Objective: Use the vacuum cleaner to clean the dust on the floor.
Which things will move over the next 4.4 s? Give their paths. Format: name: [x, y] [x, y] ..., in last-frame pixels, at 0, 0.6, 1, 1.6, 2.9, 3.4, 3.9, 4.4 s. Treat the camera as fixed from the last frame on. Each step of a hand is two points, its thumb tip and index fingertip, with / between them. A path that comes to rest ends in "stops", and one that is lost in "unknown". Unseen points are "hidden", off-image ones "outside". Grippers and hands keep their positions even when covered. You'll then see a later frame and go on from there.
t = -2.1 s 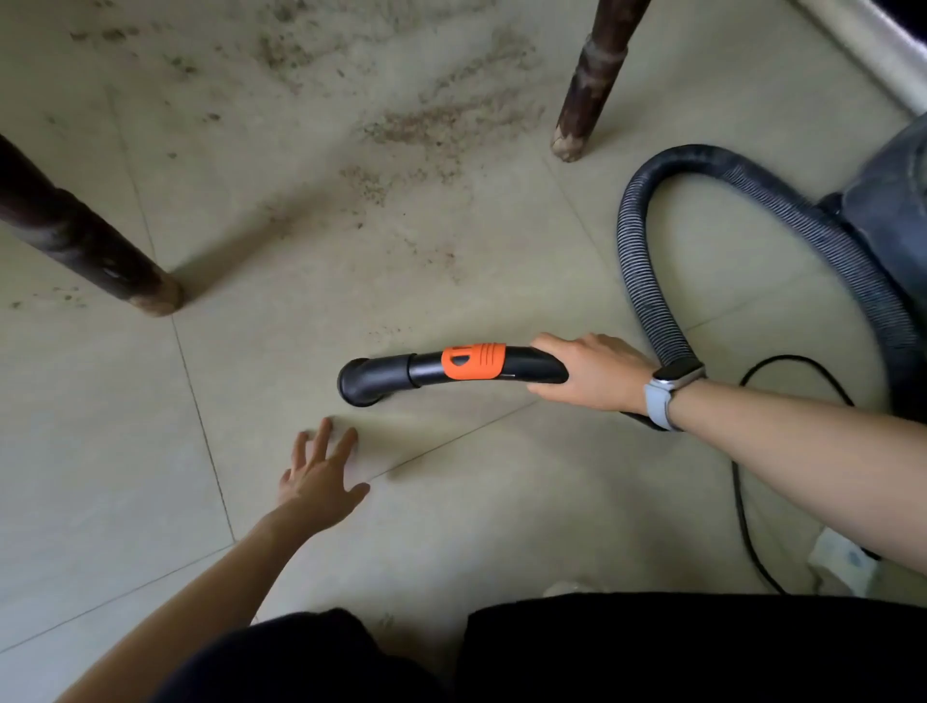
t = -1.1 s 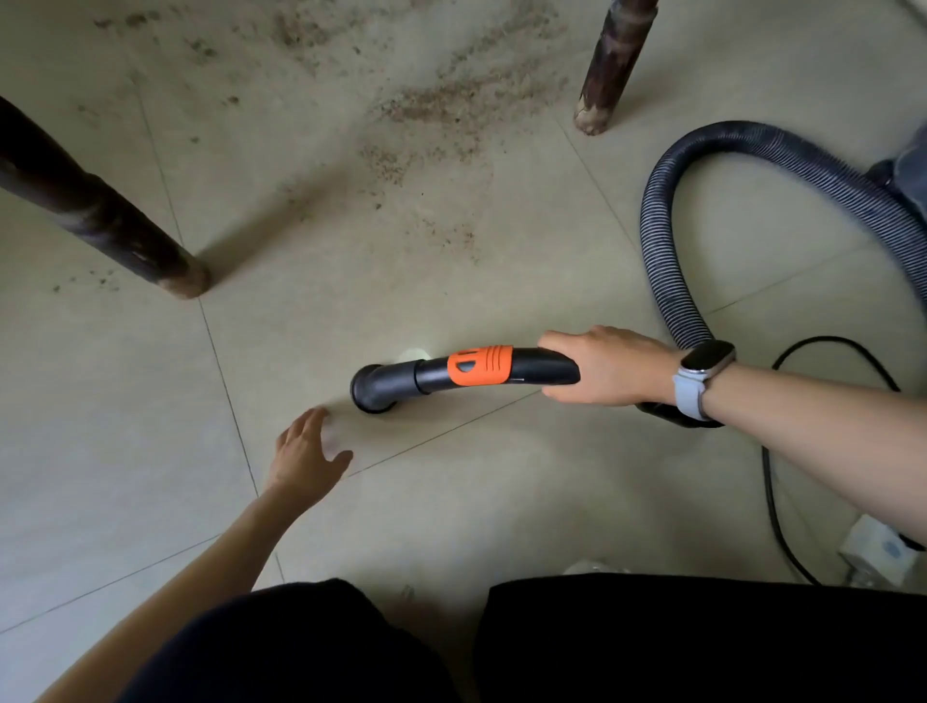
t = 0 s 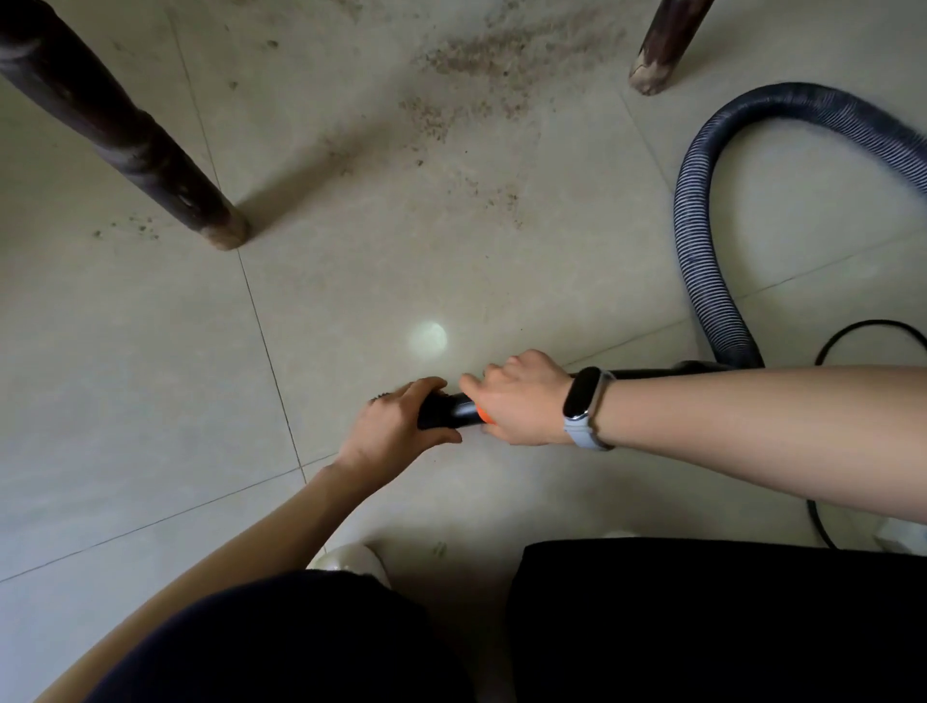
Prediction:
black vacuum hose wand with orange slider and round brush: [543, 399] [585, 456] [569, 432] [645, 403] [628, 321] [619, 291] [627, 337] [582, 290]
left hand: [456, 428]/[440, 373] [374, 481]/[344, 400] [367, 478]/[346, 402] [402, 463]/[392, 399] [452, 400]/[437, 329] [454, 362]/[438, 305] [459, 317]/[435, 269] [444, 321]/[418, 253]
right hand: [473, 408]/[467, 375] [501, 511]/[480, 478] [497, 493]/[478, 465] [601, 475]/[575, 458] [563, 292]/[579, 292] [576, 260]/[593, 255] [581, 296]/[580, 251] [542, 248]/[550, 205]

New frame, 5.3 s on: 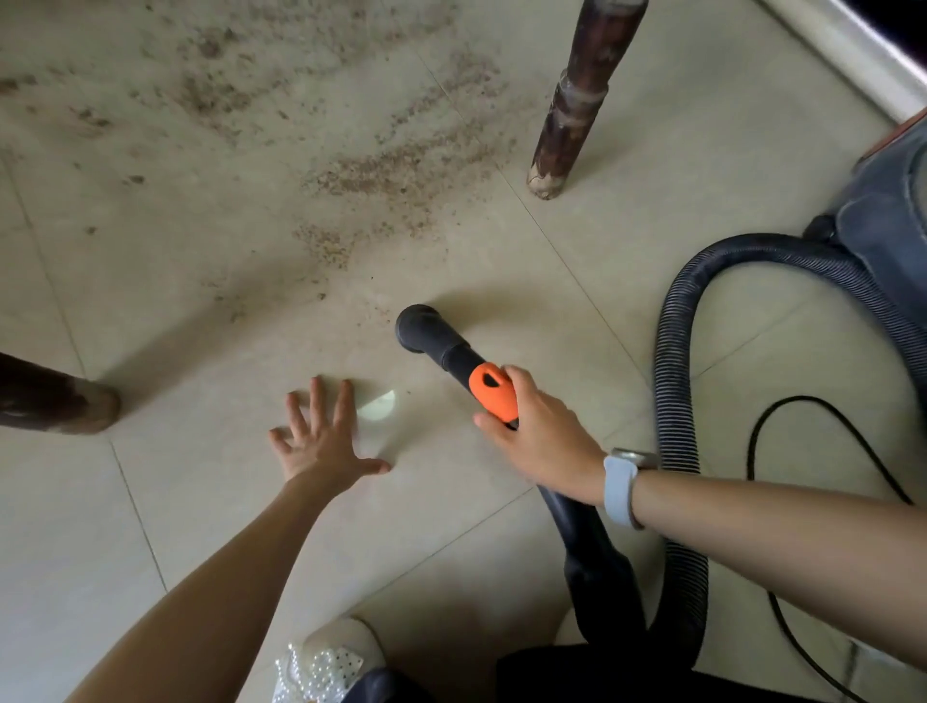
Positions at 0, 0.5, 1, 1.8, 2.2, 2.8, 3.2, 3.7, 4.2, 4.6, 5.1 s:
black vacuum hose wand with orange slider and round brush: [527, 438] [554, 381] [521, 377] [530, 323] [469, 336] [469, 349] [546, 306] [553, 276] [534, 242] [523, 260] [505, 286]
right hand: [475, 409]/[496, 367] [514, 342]/[544, 356] [483, 339]/[512, 347] [495, 283]/[519, 303] [437, 307]/[466, 304] [436, 336]/[468, 347] [518, 296]/[547, 307] [528, 258]/[537, 280] [511, 225]/[520, 251] [498, 245]/[505, 268] [478, 275]/[488, 298]

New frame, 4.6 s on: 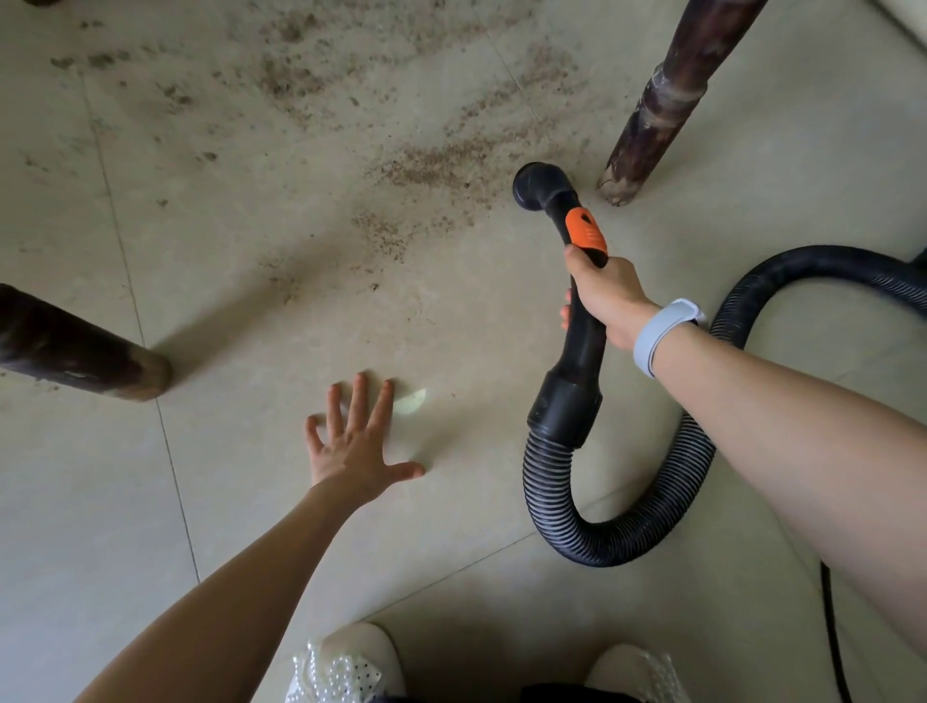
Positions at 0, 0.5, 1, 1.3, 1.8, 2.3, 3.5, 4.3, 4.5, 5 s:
black vacuum hose wand with orange slider and round brush: [592, 267] [571, 294] [576, 288] [558, 302] [541, 316] [505, 291] [507, 297] [595, 389] [615, 403] [606, 411]
left hand: [426, 466]/[385, 375] [426, 466]/[383, 375] [426, 466]/[383, 375] [427, 467]/[384, 376] [426, 466]/[384, 375] [426, 464]/[384, 375] [420, 466]/[384, 377] [410, 475]/[389, 396] [415, 486]/[396, 407] [413, 492]/[391, 408]
right hand: [567, 248]/[571, 275] [543, 279]/[550, 304] [548, 265]/[553, 297] [530, 285]/[536, 314] [506, 299]/[518, 325] [474, 277]/[487, 305] [470, 283]/[486, 311] [554, 380]/[569, 403] [571, 396]/[591, 418] [564, 405]/[583, 424]

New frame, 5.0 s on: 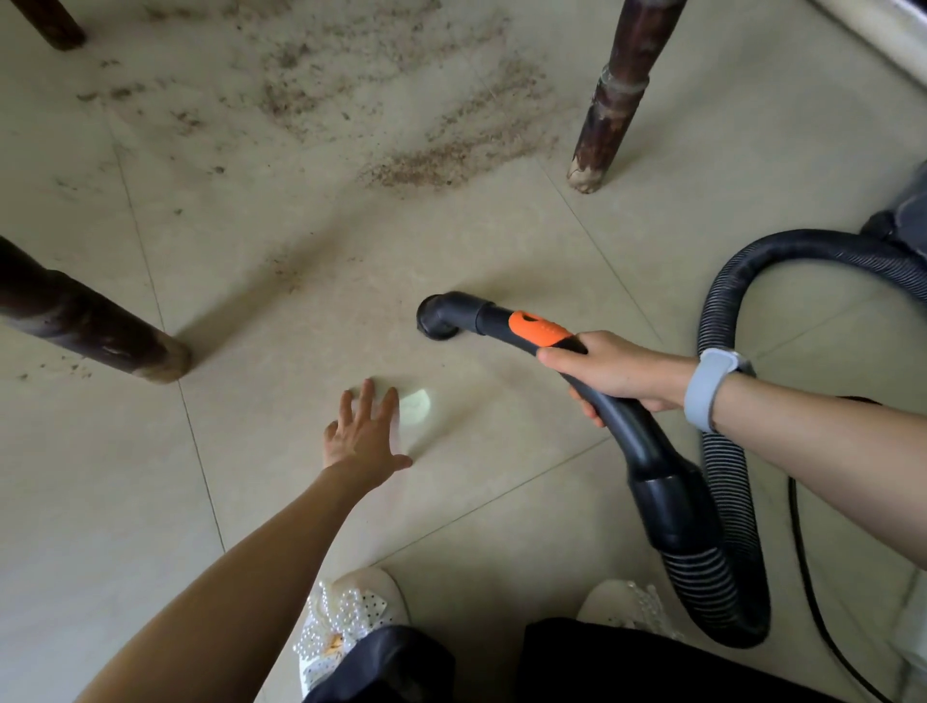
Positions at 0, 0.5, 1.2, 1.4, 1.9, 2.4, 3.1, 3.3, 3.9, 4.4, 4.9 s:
black vacuum hose wand with orange slider and round brush: [572, 357] [512, 364] [467, 380] [463, 381] [448, 310] [420, 284] [362, 295] [371, 281] [332, 299] [404, 292] [374, 248]
left hand: [411, 455]/[388, 382] [408, 455]/[378, 384] [362, 457]/[285, 393] [357, 456]/[284, 394] [352, 447]/[287, 378] [339, 429]/[279, 360] [322, 418]/[265, 347] [323, 420]/[265, 347] [322, 419]/[266, 348] [326, 417]/[269, 347] [345, 400]/[297, 337]
right hand: [535, 354]/[554, 371] [478, 363]/[497, 377] [435, 385]/[456, 395] [426, 388]/[450, 399] [417, 309]/[436, 326] [388, 281]/[405, 301] [329, 290]/[353, 304] [339, 281]/[359, 295] [298, 299]/[326, 306] [371, 290]/[398, 298] [345, 245]/[375, 252]

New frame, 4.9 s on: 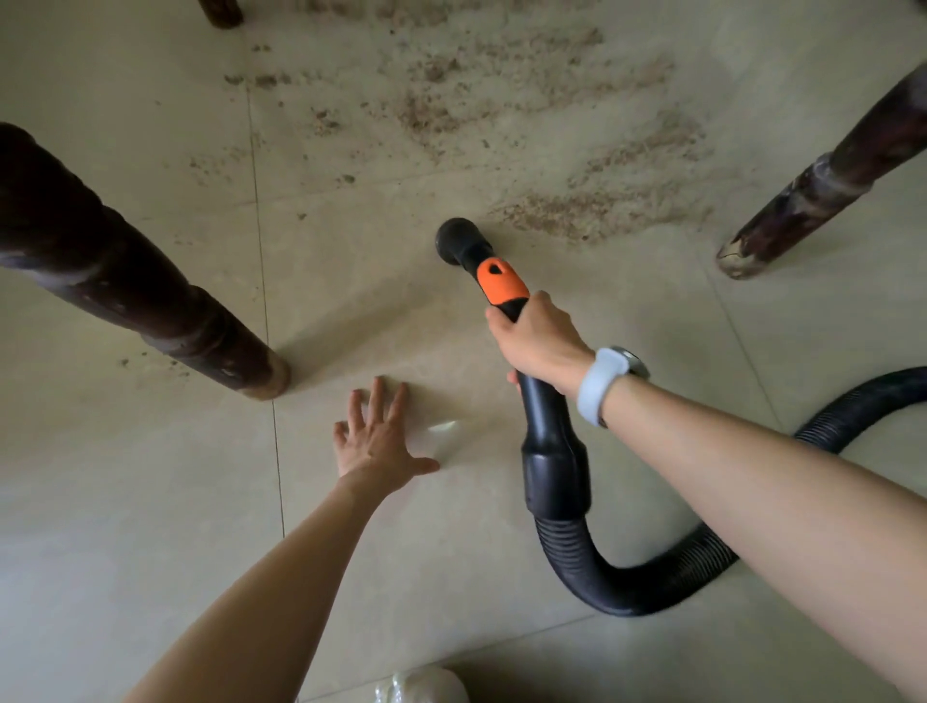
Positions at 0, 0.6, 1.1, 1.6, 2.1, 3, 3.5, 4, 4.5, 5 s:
black vacuum hose wand with orange slider and round brush: [520, 316] [491, 316] [512, 322] [498, 287] [484, 267] [497, 336] [495, 279] [484, 284] [534, 293] [564, 333]
left hand: [436, 457]/[398, 376] [415, 448]/[392, 380] [446, 406]/[418, 378] [527, 393]/[497, 381] [505, 351]/[489, 369] [513, 397]/[489, 424] [503, 326]/[495, 349] [497, 336]/[494, 360] [536, 335]/[528, 363] [562, 383]/[547, 405]
right hand: [491, 308]/[517, 319] [461, 311]/[492, 317] [485, 312]/[508, 323] [467, 278]/[479, 294] [471, 243]/[471, 272] [475, 293]/[482, 319] [480, 233]/[477, 262] [470, 246]/[474, 269] [520, 245]/[520, 272] [561, 288]/[550, 313]

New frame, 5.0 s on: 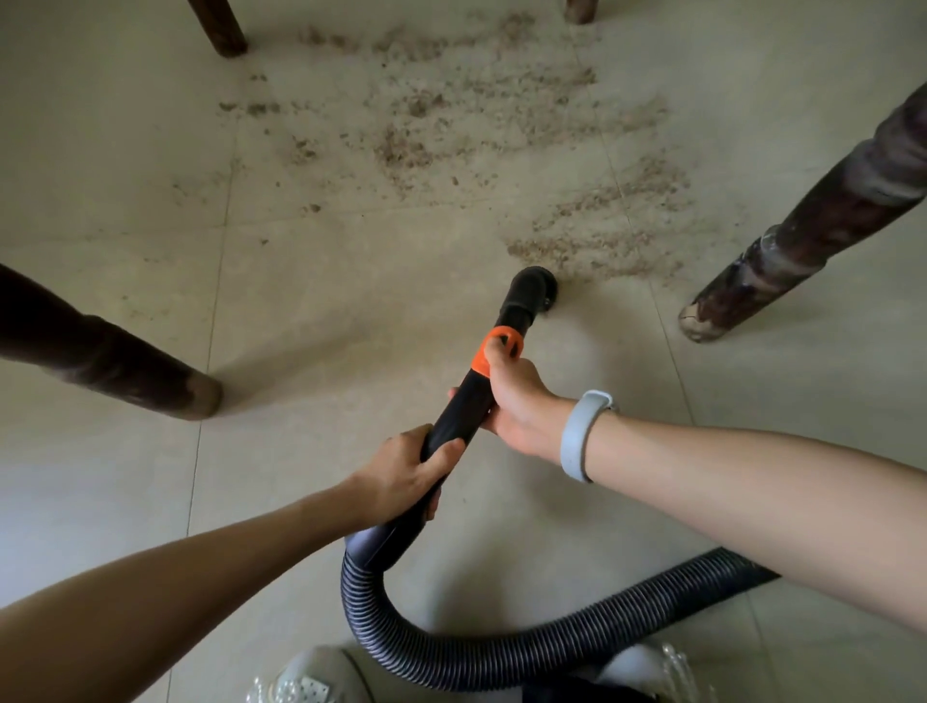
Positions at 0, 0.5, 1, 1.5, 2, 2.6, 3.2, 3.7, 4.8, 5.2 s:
black vacuum hose wand with orange slider and round brush: [478, 388] [446, 299] [461, 309] [453, 390] [471, 427] [475, 332] [499, 289] [510, 327] [517, 309] [519, 266]
left hand: [461, 443]/[445, 463] [446, 341]/[440, 371] [458, 347]/[447, 376] [439, 441]/[426, 464] [455, 478]/[429, 495] [462, 376]/[449, 402] [492, 327]/[476, 357] [497, 364]/[476, 396] [502, 349]/[490, 379] [517, 300]/[502, 332]
right hand: [483, 341]/[476, 364] [434, 249]/[434, 280] [455, 257]/[452, 286] [455, 343]/[454, 364] [485, 378]/[480, 395] [483, 288]/[473, 312] [505, 239]/[496, 266] [520, 281]/[513, 306] [524, 265]/[518, 293] [518, 215]/[512, 246]

